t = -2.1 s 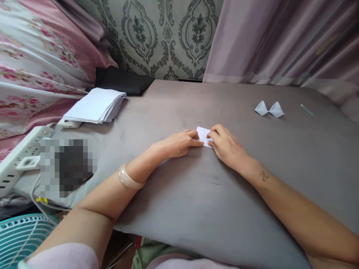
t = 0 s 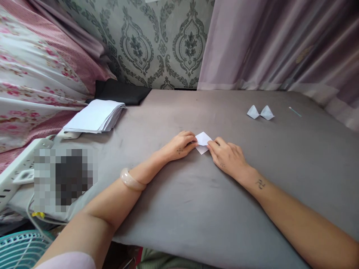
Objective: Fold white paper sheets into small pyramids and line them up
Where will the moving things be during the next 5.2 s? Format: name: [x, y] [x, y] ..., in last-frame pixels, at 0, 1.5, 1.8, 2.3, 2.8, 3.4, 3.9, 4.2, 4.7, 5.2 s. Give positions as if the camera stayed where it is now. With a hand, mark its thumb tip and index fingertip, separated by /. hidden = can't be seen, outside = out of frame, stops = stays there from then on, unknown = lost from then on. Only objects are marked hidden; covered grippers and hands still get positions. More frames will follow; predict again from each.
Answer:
left hand: [198, 145]/[198, 143] [193, 141]/[191, 144] [193, 141]/[191, 144] [191, 140]/[190, 144] [191, 141]/[189, 143] [191, 141]/[202, 141] [182, 133]/[186, 130] [186, 140]/[189, 141] [190, 141]/[189, 144] [193, 142]/[189, 146]
right hand: [210, 147]/[210, 147] [211, 142]/[214, 147] [210, 142]/[214, 148] [211, 141]/[215, 148] [211, 141]/[215, 148] [221, 137]/[218, 136] [202, 152]/[197, 143] [200, 152]/[197, 142] [201, 153]/[198, 144] [203, 145]/[201, 146]

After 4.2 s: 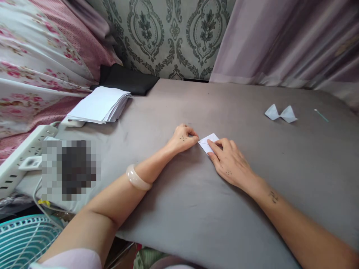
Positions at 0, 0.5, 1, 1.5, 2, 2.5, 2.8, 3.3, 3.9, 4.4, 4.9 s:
folded white paper sheet: [210, 144] [210, 145] [211, 146] [211, 146] [210, 144] [220, 132] [217, 134] [213, 142] stops
left hand: [196, 139]/[198, 140] [200, 140]/[198, 143] [203, 142]/[198, 145] [207, 136]/[208, 128] [209, 126]/[205, 127] [214, 140]/[209, 136] [210, 137]/[207, 137] [204, 143]/[201, 145] [204, 143]/[201, 147] [203, 141]/[198, 145] [202, 141]/[197, 145]
right hand: [210, 154]/[207, 141] [211, 155]/[208, 144] [214, 146]/[211, 147] [218, 144]/[215, 134] [220, 145]/[217, 146] [219, 143]/[220, 142] [223, 142]/[225, 132] [225, 147]/[218, 149] [223, 145]/[220, 149] [221, 143]/[223, 150] [220, 143]/[224, 150]

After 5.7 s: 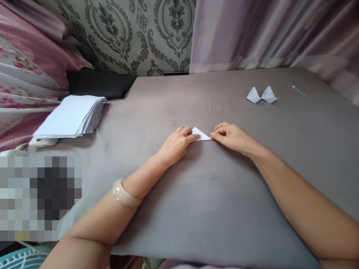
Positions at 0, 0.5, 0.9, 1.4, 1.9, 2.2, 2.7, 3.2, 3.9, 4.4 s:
left hand: [190, 139]/[200, 137] [190, 139]/[201, 136] [191, 140]/[201, 137] [188, 138]/[200, 137] [177, 127]/[178, 133] [184, 134]/[182, 139] [183, 138]/[178, 136] [190, 147]/[192, 146] [190, 152]/[191, 151] [187, 143]/[192, 137]
right hand: [211, 135]/[212, 142] [210, 137]/[214, 143] [212, 135]/[212, 135] [206, 147]/[198, 139] [202, 151]/[194, 139] [203, 150]/[195, 139] [205, 149]/[195, 139] [207, 149]/[197, 140] [206, 149]/[200, 145] [206, 140]/[203, 136]

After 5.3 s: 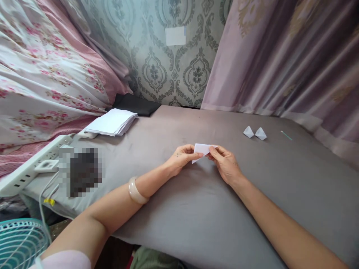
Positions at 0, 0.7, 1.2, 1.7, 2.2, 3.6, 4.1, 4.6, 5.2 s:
folded white paper sheet: [201, 151] [201, 148] [199, 146] [205, 152] [202, 163] [202, 150] [202, 147] [205, 151] [204, 152]
left hand: [204, 155]/[201, 153] [199, 148]/[195, 149] [197, 146]/[193, 148] [203, 149]/[199, 156] [203, 154]/[195, 166] [202, 153]/[199, 142] [198, 145]/[195, 145] [204, 154]/[201, 156] [205, 156]/[198, 161]
right hand: [210, 147]/[206, 149] [210, 151]/[205, 146] [205, 156]/[201, 147] [207, 151]/[203, 155] [208, 163]/[204, 169] [206, 151]/[212, 145] [203, 151]/[202, 147] [208, 148]/[205, 152] [208, 147]/[206, 155]

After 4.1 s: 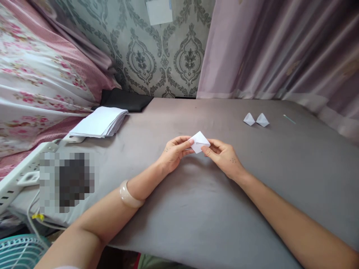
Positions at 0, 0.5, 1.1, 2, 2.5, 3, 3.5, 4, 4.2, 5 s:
folded white paper sheet: [199, 142] [203, 147] [203, 147] [205, 155] [200, 153] stops
left hand: [195, 140]/[192, 140] [202, 150]/[199, 151] [203, 152]/[196, 157] [201, 150]/[196, 156] [194, 150]/[192, 156] [190, 155]/[196, 153] [196, 157]/[195, 158] [194, 154]/[194, 155] [193, 151]/[193, 155] [193, 150]/[191, 153]
right hand: [201, 147]/[200, 141] [206, 143]/[203, 147] [207, 142]/[205, 150] [205, 144]/[199, 150] [205, 149]/[203, 144] [207, 154]/[198, 155] [207, 158]/[201, 156] [204, 155]/[201, 157] [205, 152]/[202, 155] [204, 149]/[207, 155]

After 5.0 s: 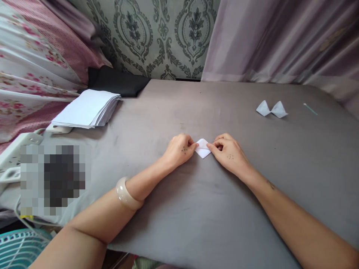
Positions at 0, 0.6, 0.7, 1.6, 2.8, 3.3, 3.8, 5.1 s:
left hand: [197, 145]/[194, 148] [198, 144]/[204, 143] [198, 144]/[205, 145] [197, 145]/[207, 145] [180, 133]/[182, 131] [181, 138]/[185, 135] [192, 145]/[193, 146] [204, 147]/[199, 139]
right hand: [209, 145]/[212, 151] [210, 143]/[213, 152] [214, 140]/[212, 150] [213, 147]/[219, 155] [199, 147]/[203, 146] [194, 146]/[203, 145] [197, 148]/[202, 145] [200, 151]/[206, 151]

